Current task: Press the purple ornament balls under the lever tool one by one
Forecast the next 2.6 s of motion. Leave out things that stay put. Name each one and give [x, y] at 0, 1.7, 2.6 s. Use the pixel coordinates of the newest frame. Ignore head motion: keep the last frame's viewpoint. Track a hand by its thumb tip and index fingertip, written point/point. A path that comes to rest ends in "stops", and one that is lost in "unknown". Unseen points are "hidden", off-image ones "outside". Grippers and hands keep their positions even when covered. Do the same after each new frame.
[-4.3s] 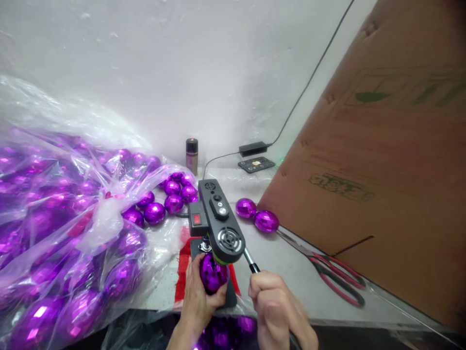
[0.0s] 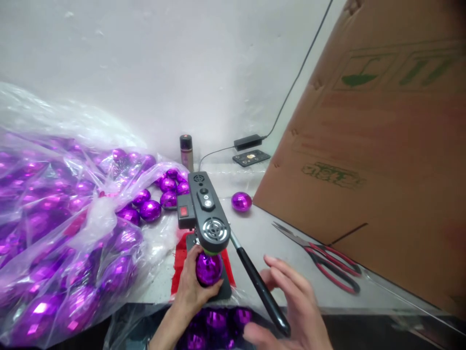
black-handled press lever: [260, 287] [253, 286] [248, 291]
right hand: [249, 323]/[262, 272] [253, 275]/[236, 303] [249, 284]/[237, 306]

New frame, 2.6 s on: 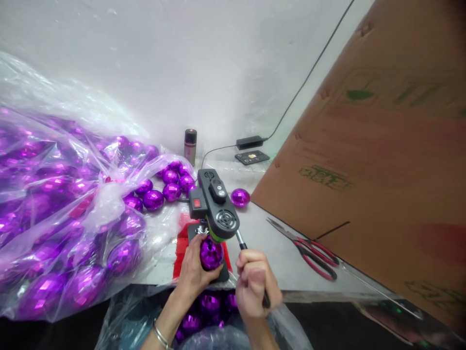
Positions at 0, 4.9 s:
purple faceted ornament ball: [240, 198] [207, 251]
left hand: [216, 264]/[204, 238] [207, 262]/[191, 237]

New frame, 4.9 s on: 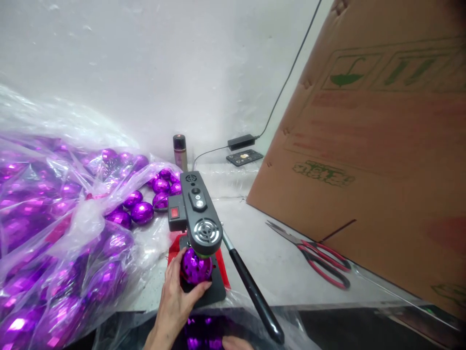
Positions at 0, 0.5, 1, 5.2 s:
purple faceted ornament ball: [142, 213] [142, 213] [142, 213] [153, 244]
black-handled press lever: [253, 292] [253, 292] [253, 292] [256, 274]
left hand: [201, 276]/[184, 249] [201, 279]/[186, 252] [207, 279]/[192, 248] [134, 235]/[154, 231]

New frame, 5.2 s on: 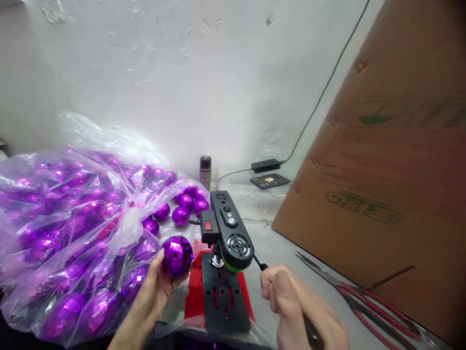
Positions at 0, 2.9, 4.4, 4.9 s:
purple faceted ornament ball: [177, 256] [227, 293] hidden hidden
purple faceted ornament ball: [181, 216] [181, 216] [170, 229] [172, 229]
black-handled press lever: [289, 303] [277, 311] hidden [285, 308]
left hand: [164, 243]/[178, 243] [230, 308]/[222, 270] [173, 233]/[176, 218] [172, 221]/[170, 221]
right hand: [271, 271]/[267, 313] [285, 308]/[266, 340] unknown

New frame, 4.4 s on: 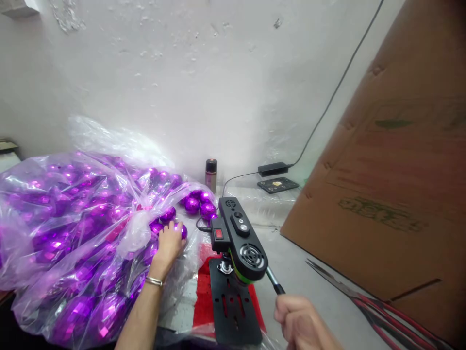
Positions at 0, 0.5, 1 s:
purple faceted ornament ball: [177, 232] [184, 234] [227, 294]
left hand: [179, 237]/[182, 221] [180, 225]/[177, 225] [223, 298]/[210, 271]

